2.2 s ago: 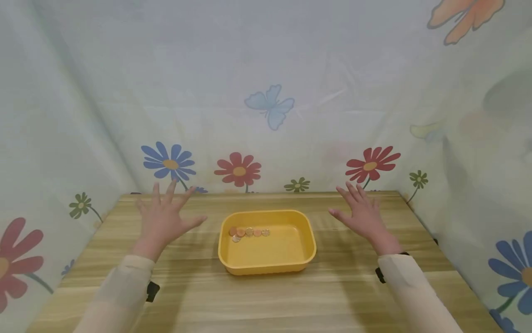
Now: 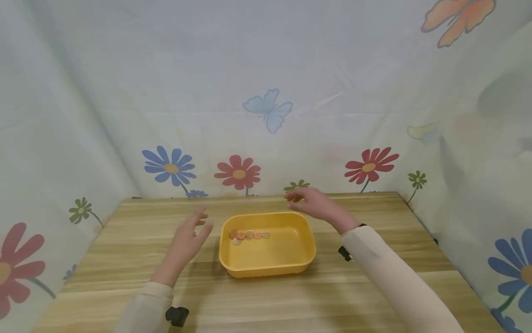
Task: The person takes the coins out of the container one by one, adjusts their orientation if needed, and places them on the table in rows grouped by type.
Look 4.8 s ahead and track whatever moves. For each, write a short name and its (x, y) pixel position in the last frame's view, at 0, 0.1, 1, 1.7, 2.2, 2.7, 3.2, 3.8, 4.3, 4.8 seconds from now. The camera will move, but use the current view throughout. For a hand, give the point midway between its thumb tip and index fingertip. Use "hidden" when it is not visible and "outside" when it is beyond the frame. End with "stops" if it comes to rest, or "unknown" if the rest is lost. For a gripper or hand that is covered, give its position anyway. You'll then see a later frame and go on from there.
left hand: (206, 212) (208, 213) (214, 224) (219, 229) stops
right hand: (281, 202) (276, 203) (247, 218) (241, 226) (241, 231) (237, 232) stops

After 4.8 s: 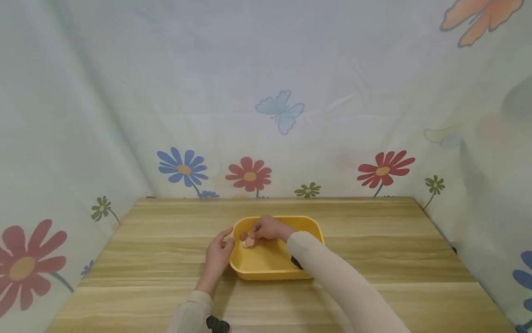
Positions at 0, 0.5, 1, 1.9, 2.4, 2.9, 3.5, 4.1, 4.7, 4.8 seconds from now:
copper coin: (250, 241) (254, 237) (262, 228) (294, 228) (310, 227) (325, 228) (328, 236) (329, 239) stops
right hand: (247, 236) (252, 232) (260, 224) (291, 224) (305, 224) (320, 225) (324, 233) (325, 236) stops

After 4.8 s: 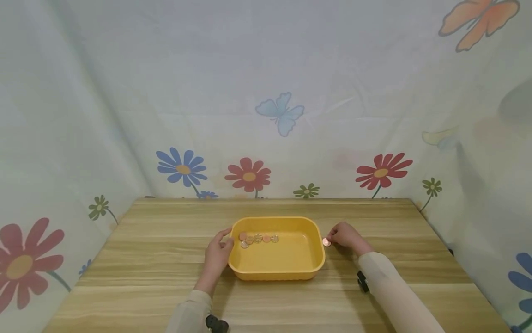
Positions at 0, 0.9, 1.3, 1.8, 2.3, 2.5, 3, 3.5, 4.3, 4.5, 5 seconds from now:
right hand: (322, 239) (322, 239) (323, 233) (317, 216) (299, 214) (290, 214) (268, 219) (259, 228) (257, 233) (257, 234) (255, 238)

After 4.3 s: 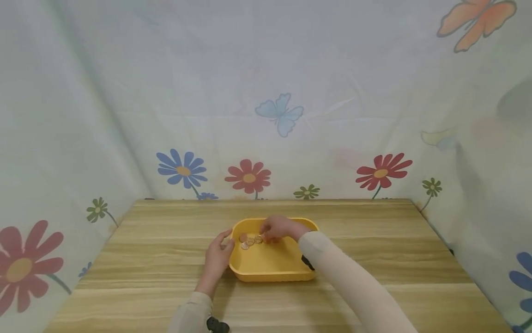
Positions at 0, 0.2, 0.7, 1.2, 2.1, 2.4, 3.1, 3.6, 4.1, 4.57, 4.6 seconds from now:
pale gold coin: (258, 240) (258, 240) (258, 241) (259, 244) (259, 244) (259, 242) (266, 230) (285, 232) (310, 238) (326, 247) (328, 247)
right hand: (257, 235) (257, 235) (255, 239) (255, 241) (260, 240) (258, 237) (263, 226) (283, 227) (305, 233) (321, 242) (322, 242)

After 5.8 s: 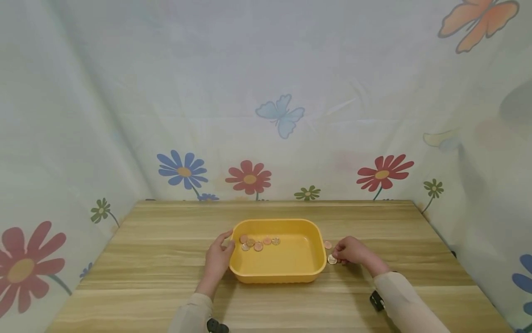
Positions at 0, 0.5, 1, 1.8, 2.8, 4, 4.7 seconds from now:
right hand: (329, 256) (328, 257) (328, 256) (328, 251) (295, 220) (258, 233) (257, 241)

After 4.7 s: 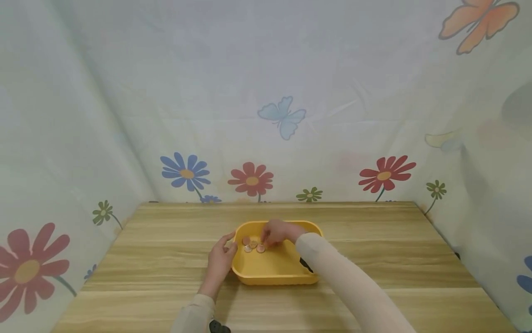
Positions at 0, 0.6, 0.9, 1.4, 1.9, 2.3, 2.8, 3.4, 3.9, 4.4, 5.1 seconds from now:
copper coin: (260, 249) (260, 249) (260, 249) (262, 247) (265, 236) (278, 229) (298, 233) (319, 240) (333, 241) (344, 245) (345, 245)
right hand: (259, 242) (257, 246) (257, 247) (259, 241) (263, 230) (275, 225) (296, 229) (314, 235) (327, 237) (338, 241) (341, 242)

